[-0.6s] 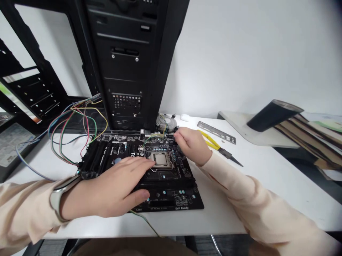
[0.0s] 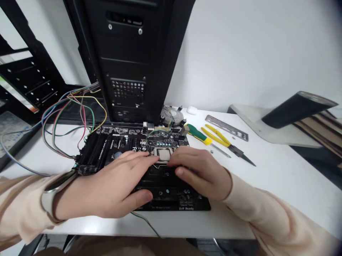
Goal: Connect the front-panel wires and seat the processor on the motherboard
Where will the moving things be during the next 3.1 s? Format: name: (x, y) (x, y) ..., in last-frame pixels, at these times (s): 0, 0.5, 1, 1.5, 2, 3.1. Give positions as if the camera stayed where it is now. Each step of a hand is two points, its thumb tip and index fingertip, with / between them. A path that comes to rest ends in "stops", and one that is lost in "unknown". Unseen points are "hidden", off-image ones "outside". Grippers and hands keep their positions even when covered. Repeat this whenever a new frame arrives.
left hand: (148, 189)/(159, 160) (147, 188)/(160, 161) (149, 191)/(160, 161) (147, 188)/(159, 164) (146, 183)/(158, 157) (139, 180)/(157, 150)
right hand: (177, 164)/(171, 168) (147, 212)/(155, 186) (140, 217)/(143, 176) (140, 215)/(143, 176) (139, 216)/(142, 176) (139, 211)/(144, 180)

